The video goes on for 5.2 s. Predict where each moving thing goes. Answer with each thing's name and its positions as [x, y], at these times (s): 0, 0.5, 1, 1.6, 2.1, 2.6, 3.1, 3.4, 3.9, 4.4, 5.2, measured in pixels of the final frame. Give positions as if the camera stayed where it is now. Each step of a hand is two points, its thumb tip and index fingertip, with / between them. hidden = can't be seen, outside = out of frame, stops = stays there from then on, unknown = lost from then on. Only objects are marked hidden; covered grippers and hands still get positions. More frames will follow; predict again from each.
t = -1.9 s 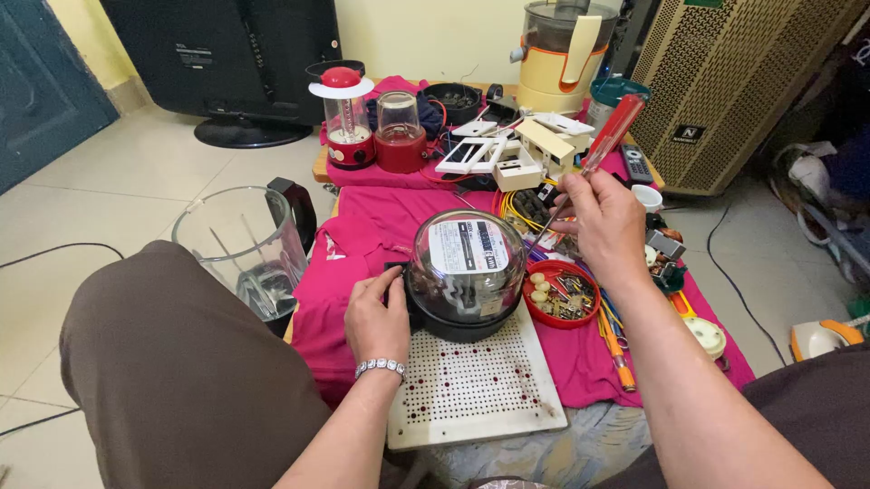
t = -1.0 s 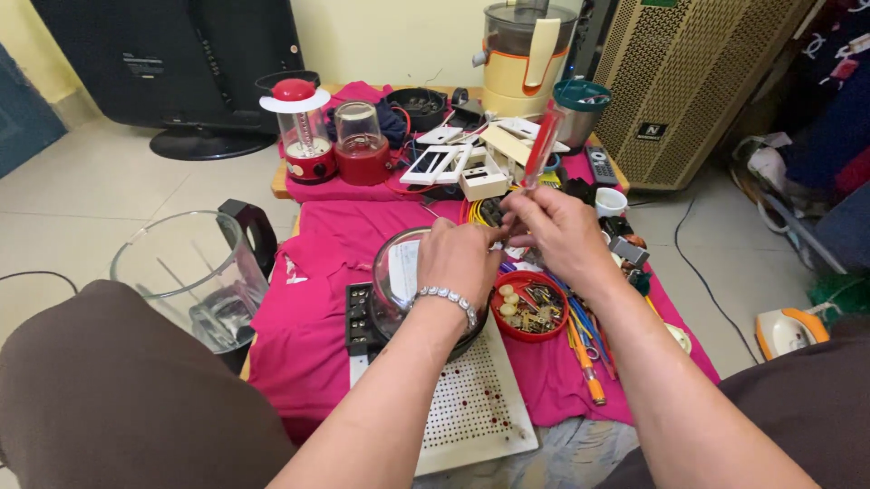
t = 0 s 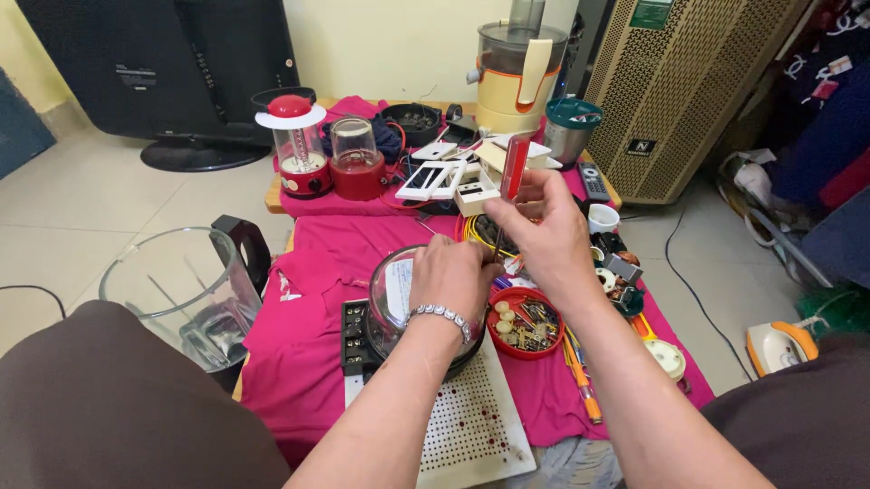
red-handled screwdriver: [508, 198] [520, 199] [537, 203] [515, 292] [522, 279] [438, 218] [386, 218] [343, 217] [326, 220] [297, 277] [532, 268]
left hand: [498, 270]/[493, 264] [501, 274]/[496, 268] [505, 277]/[497, 266] [363, 333]/[361, 318] [362, 324]/[363, 318] [345, 322]/[353, 312] [358, 333]/[361, 316] [362, 330]/[362, 316] stops
right hand: [487, 207]/[513, 180] [498, 207]/[507, 175] [504, 207]/[513, 176] [498, 301]/[504, 294] [498, 293]/[505, 290] [425, 206]/[426, 228] [365, 215]/[379, 236] [325, 224]/[332, 187] [316, 232]/[323, 204] [279, 310]/[300, 301] [523, 286]/[522, 288]

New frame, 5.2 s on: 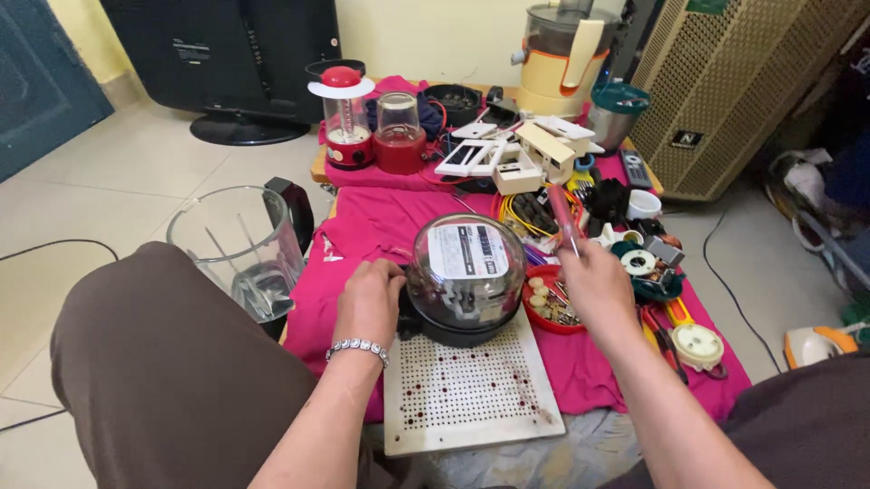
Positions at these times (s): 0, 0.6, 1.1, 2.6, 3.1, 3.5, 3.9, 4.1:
red-handled screwdriver: [571, 238] [564, 286] hidden hidden hidden hidden hidden hidden
right hand: [562, 254]/[560, 258] [565, 297]/[561, 273] [531, 277]/[530, 270] [524, 279]/[516, 247] [530, 289]/[525, 264] [525, 291]/[525, 264] [523, 290]/[522, 262] [525, 290]/[528, 258]

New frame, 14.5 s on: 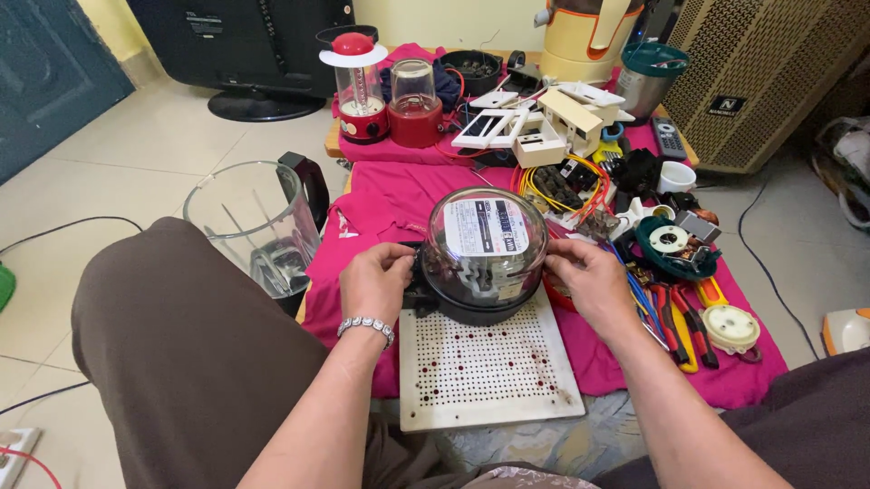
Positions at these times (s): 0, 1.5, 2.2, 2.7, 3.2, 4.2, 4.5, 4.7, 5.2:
right hand: [542, 266]/[539, 250] [546, 265]/[546, 247] [547, 258]/[546, 247] [542, 260]/[540, 248] [546, 262]/[547, 250] [548, 254]/[548, 243] [548, 255]/[548, 245] [551, 257]/[549, 246] [621, 287]/[624, 287]

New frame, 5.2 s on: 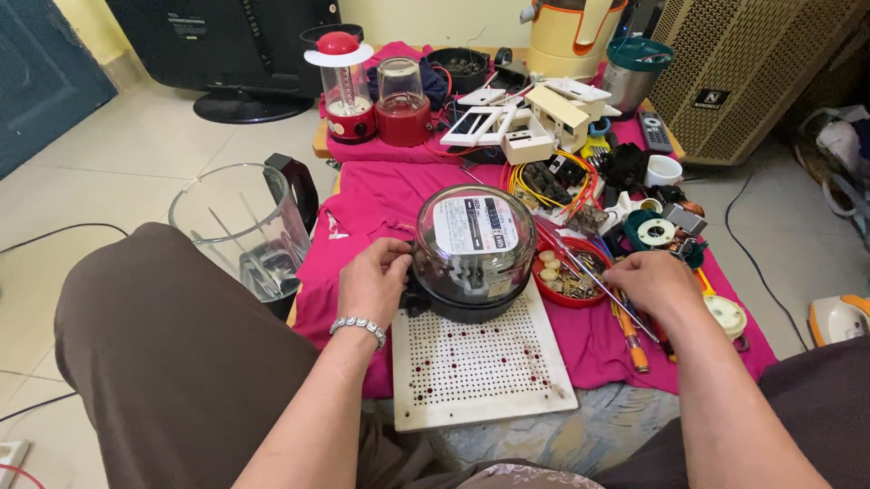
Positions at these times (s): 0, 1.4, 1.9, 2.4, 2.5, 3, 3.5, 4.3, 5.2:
purple-handled screwdriver: [568, 234] [545, 218] [610, 205] [646, 189] [634, 189] [652, 135] [610, 140] [607, 143] [591, 141]
left hand: [406, 263]/[410, 254] [393, 254]/[394, 243] [397, 245]/[393, 236] [557, 284]/[558, 274] [572, 305]/[573, 298] [572, 276]/[546, 265] [571, 265]/[542, 245] stops
right hand: [608, 279]/[611, 279] [544, 231]/[551, 230] [673, 183]/[677, 182] [671, 154]/[687, 132] [645, 164]/[654, 163] [598, 179]/[597, 175] [569, 189]/[569, 184] [572, 191]/[565, 179] [555, 200]/[551, 193]

